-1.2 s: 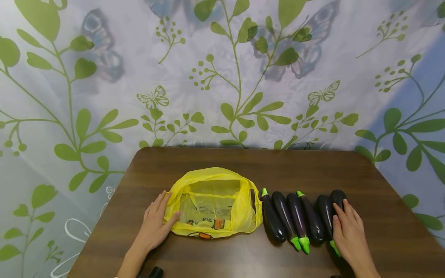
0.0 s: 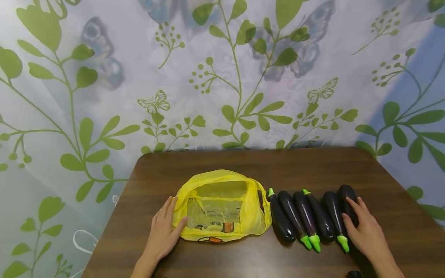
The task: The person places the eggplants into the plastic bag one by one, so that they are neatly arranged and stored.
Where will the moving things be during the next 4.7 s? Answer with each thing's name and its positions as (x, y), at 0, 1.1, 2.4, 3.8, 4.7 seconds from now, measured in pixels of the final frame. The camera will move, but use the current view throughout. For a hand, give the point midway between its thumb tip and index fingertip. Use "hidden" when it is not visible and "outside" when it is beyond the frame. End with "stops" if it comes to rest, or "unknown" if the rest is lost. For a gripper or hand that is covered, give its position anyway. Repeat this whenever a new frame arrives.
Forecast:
dark purple eggplant with green stem: (350, 203) (346, 204) (349, 200) (343, 198) (324, 197)
left hand: (184, 207) (182, 204) (187, 209) (189, 213) (191, 214)
right hand: (350, 206) (352, 205) (362, 204) (354, 202) (333, 200)

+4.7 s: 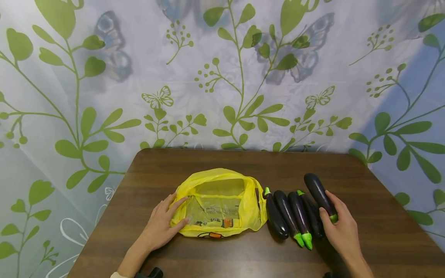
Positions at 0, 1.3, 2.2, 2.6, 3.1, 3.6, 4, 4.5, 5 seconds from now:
dark purple eggplant with green stem: (320, 195) (296, 194) (280, 194) (271, 195) (261, 195) (252, 195) (244, 196) (236, 199) (228, 201)
right hand: (328, 199) (305, 199) (289, 199) (280, 200) (270, 200) (260, 200) (252, 202) (243, 205) (236, 206)

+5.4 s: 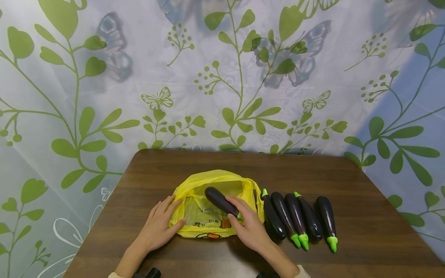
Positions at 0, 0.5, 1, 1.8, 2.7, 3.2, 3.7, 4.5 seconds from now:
dark purple eggplant with green stem: (222, 202) (214, 203) (207, 205) (198, 206) (191, 211) (188, 213) (186, 215) (181, 217)
right hand: (229, 207) (221, 208) (214, 208) (205, 208) (196, 219) (195, 221) (193, 225) (192, 228)

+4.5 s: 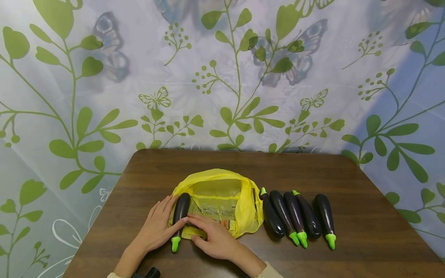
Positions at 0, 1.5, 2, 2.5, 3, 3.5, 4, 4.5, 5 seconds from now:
right hand: (190, 228) (193, 227) (197, 226) (202, 224) (207, 221) (212, 222) (214, 222) stops

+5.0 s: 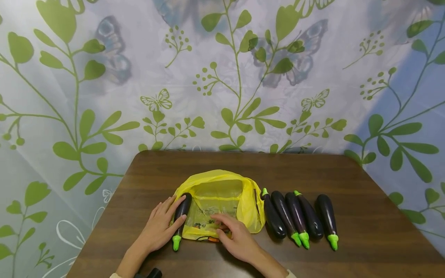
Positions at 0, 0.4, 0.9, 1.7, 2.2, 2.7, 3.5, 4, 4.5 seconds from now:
dark purple eggplant with green stem: hidden (182, 215) (183, 213) (184, 205) (185, 206) hidden hidden (185, 206) (184, 206)
right hand: (216, 226) (217, 226) (217, 227) (217, 227) (218, 227) (218, 226) (219, 226) (218, 226) (226, 221)

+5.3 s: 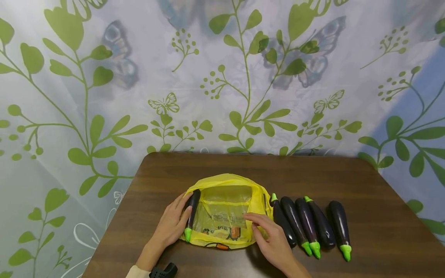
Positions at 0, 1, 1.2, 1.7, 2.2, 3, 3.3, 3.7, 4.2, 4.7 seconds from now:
right hand: (250, 222) (266, 219) (268, 218) (272, 217) (274, 216) (278, 215) (279, 215) (280, 215) (278, 215) (276, 218)

